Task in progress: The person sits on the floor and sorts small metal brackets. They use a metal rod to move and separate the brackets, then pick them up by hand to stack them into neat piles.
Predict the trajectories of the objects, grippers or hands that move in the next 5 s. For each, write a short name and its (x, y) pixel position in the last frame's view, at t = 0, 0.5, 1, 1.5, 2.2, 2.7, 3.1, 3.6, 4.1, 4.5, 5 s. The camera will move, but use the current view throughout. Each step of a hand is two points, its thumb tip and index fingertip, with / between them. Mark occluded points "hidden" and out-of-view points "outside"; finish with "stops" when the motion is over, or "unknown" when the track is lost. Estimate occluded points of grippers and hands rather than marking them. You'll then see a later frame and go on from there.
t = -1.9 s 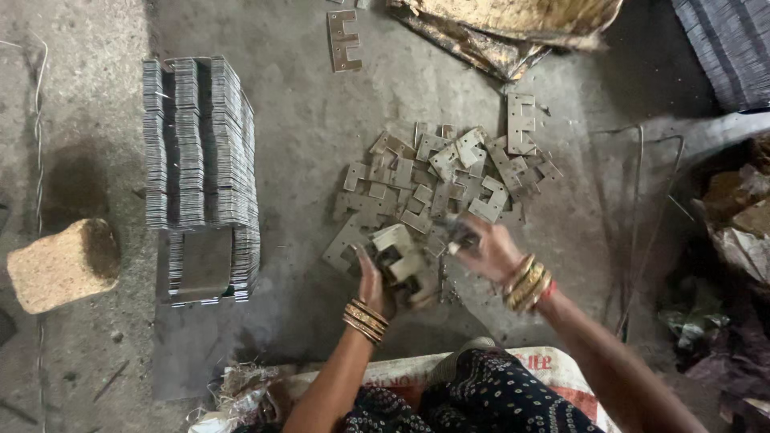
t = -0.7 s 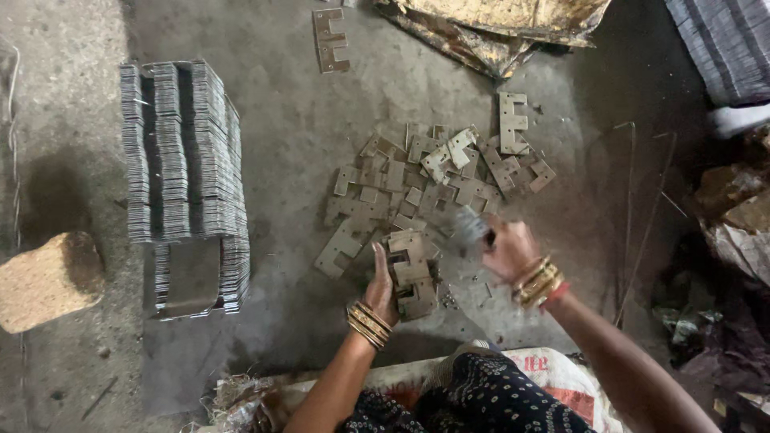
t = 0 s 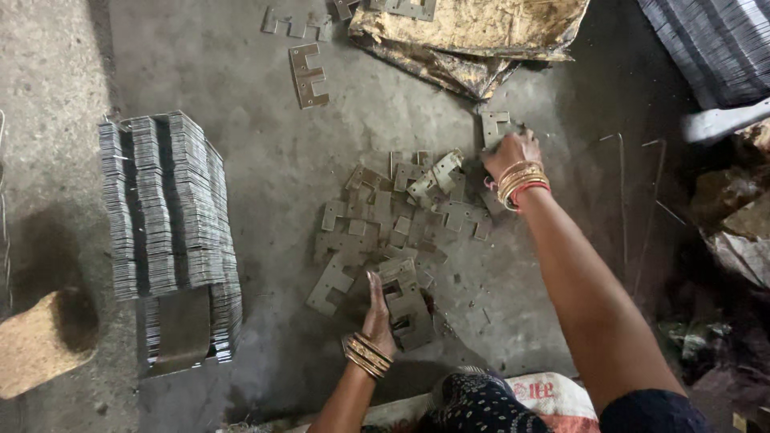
stack of E-shaped metal brackets: (407, 308) (413, 267) (407, 280) (397, 303) (381, 292) (374, 295) (368, 303) (370, 299) (369, 299) (368, 294) (377, 292)
left hand: (368, 274)/(402, 271) (369, 252)/(403, 251) (388, 256)/(397, 254) (367, 271)/(379, 272) (347, 273)/(351, 267) (348, 283)/(359, 278) (338, 282)/(372, 277) (349, 289)/(374, 286) (341, 285)/(362, 280) (342, 284)/(369, 279) (354, 281)/(373, 275)
right hand: (484, 156)/(503, 156) (473, 218)/(478, 199) (496, 216)/(495, 199) (453, 183)/(428, 171) (449, 224)/(412, 202) (427, 250)/(390, 233) (423, 253)/(401, 249) (441, 195)/(436, 166) (400, 240)/(424, 196) (423, 238)/(415, 210) (431, 175)/(422, 156)

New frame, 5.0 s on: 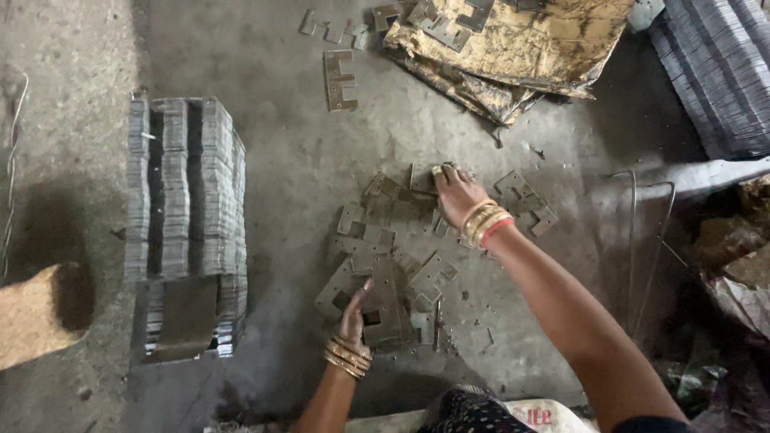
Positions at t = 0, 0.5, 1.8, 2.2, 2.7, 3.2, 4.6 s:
stack of E-shaped metal brackets: (384, 303) (388, 297) (394, 305) (392, 319) (386, 318) (381, 317) (351, 311)
left hand: (363, 288)/(380, 286) (353, 279)/(376, 274) (384, 298)/(398, 298) (369, 296)/(389, 294) (355, 297)/(389, 298) (353, 300)/(384, 295) (309, 308)/(341, 294)
right hand: (450, 193)/(443, 175) (466, 221)/(445, 192) (472, 248)/(476, 225) (519, 228)/(521, 194) (533, 233)/(534, 215) (466, 239)/(465, 222) (375, 297)/(353, 278)

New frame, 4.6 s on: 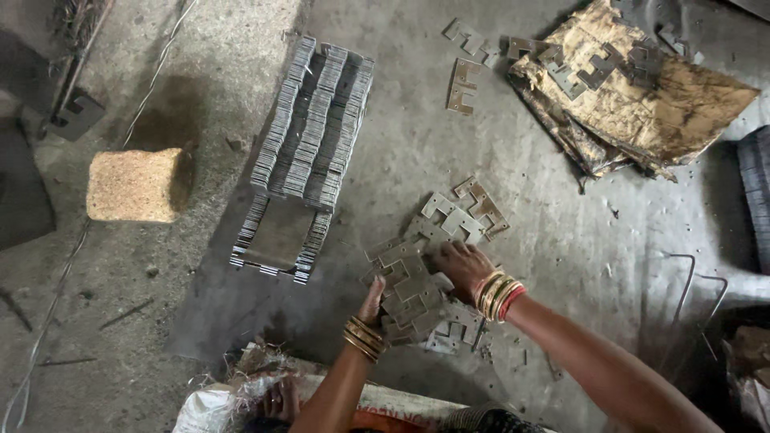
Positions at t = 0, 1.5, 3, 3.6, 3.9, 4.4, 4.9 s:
stack of E-shaped metal brackets: (409, 292) (323, 228) (289, 213) stops
left hand: (379, 275)/(404, 274) (293, 223)/(301, 204) (253, 181)/(243, 204) (430, 277)/(416, 259) (430, 270)/(421, 261) (425, 287)/(417, 261) (407, 243)/(409, 258)
right hand: (444, 285)/(428, 261) (315, 249)/(350, 208) (314, 252)/(344, 192) (495, 261)/(491, 243) (458, 244)/(450, 220) (462, 251)/(459, 228) (478, 248)/(481, 222)

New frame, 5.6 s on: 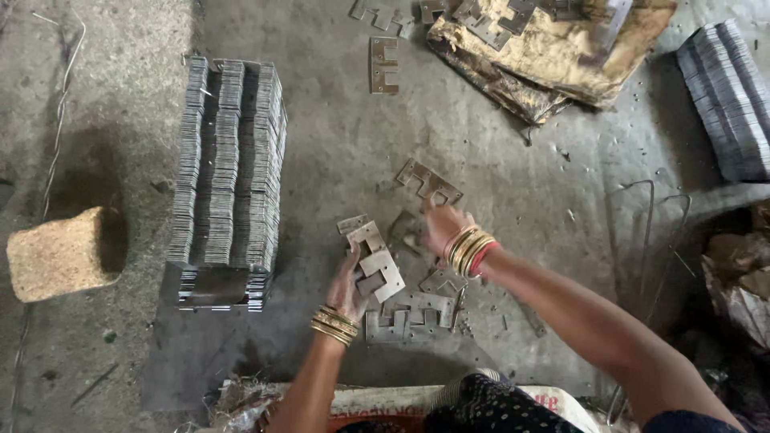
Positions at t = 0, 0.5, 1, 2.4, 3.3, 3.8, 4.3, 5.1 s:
stack of E-shaped metal brackets: (374, 259) (376, 270) (367, 272) (349, 287) (349, 287) (384, 283) (382, 279) (405, 283)
left hand: (354, 251)/(366, 250) (340, 251)/(368, 250) (338, 255)/(373, 250) (313, 273)/(348, 270) (308, 271)/(355, 267) (349, 260)/(394, 265) (352, 256)/(396, 263) (414, 276)/(416, 274)
right hand: (421, 239)/(422, 205) (412, 253)/(408, 225) (430, 207)/(432, 188) (426, 307)/(416, 281) (427, 354)/(422, 332) (534, 280)/(535, 272) (512, 245)/(513, 237) (600, 289)/(616, 271)

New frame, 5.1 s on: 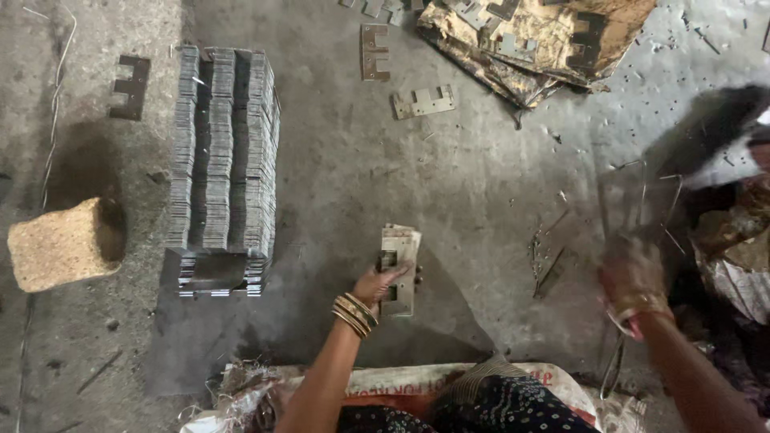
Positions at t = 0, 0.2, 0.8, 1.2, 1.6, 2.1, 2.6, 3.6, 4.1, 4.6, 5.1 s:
stack of E-shaped metal brackets: (398, 269) (387, 246) (375, 256) stops
bent two-pronged metal rod: (644, 262) (650, 262) (630, 130) (583, 118) (593, 117) (573, 125) (566, 38) (541, 43) (574, 86) (510, 65) (515, 114)
left hand: (406, 263)/(409, 261) (399, 258)/(388, 258) (387, 250)/(383, 247) (384, 249)/(383, 247) (383, 250)/(382, 251) (385, 252)/(381, 253) (381, 253)/(380, 252) (378, 249)/(376, 243) (382, 249)/(379, 247) (379, 247)/(375, 239) (382, 248)/(381, 244)
right hand: (589, 269)/(604, 251) (615, 307)/(635, 299) (610, 168)/(615, 159) (576, 168)/(576, 150) (572, 156)/(575, 143) (551, 149)/(558, 128) (540, 84)/(540, 78) (520, 89)/(521, 81) (556, 151)/(558, 134) (504, 132)/(505, 117) (510, 163)/(511, 142)

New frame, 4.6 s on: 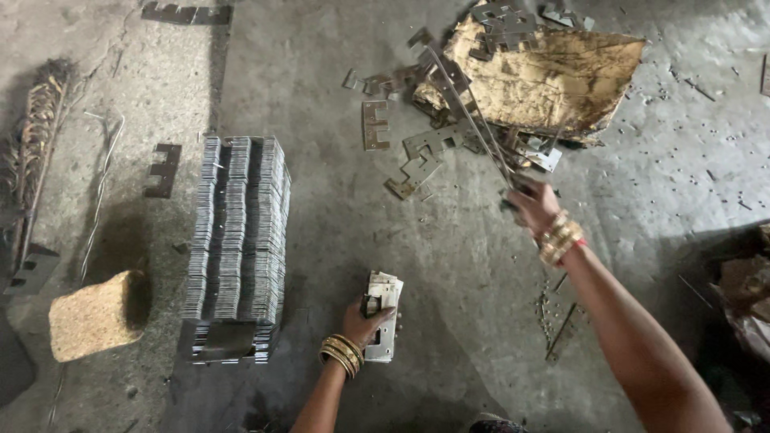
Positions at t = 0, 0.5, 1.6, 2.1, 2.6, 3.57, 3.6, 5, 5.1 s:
bent two-pronged metal rod: (491, 147) (501, 187) (525, 203) (545, 205) (616, 258) (590, 205) (590, 206) (529, 267) (530, 284)
right hand: (509, 195)/(510, 180) (518, 224)/(518, 203) (526, 235)/(530, 207) (551, 244)/(556, 213) (616, 305)/(625, 267) (598, 260)/(605, 220) (596, 258)/(602, 218) (540, 314)/(544, 294) (553, 345)/(557, 317)

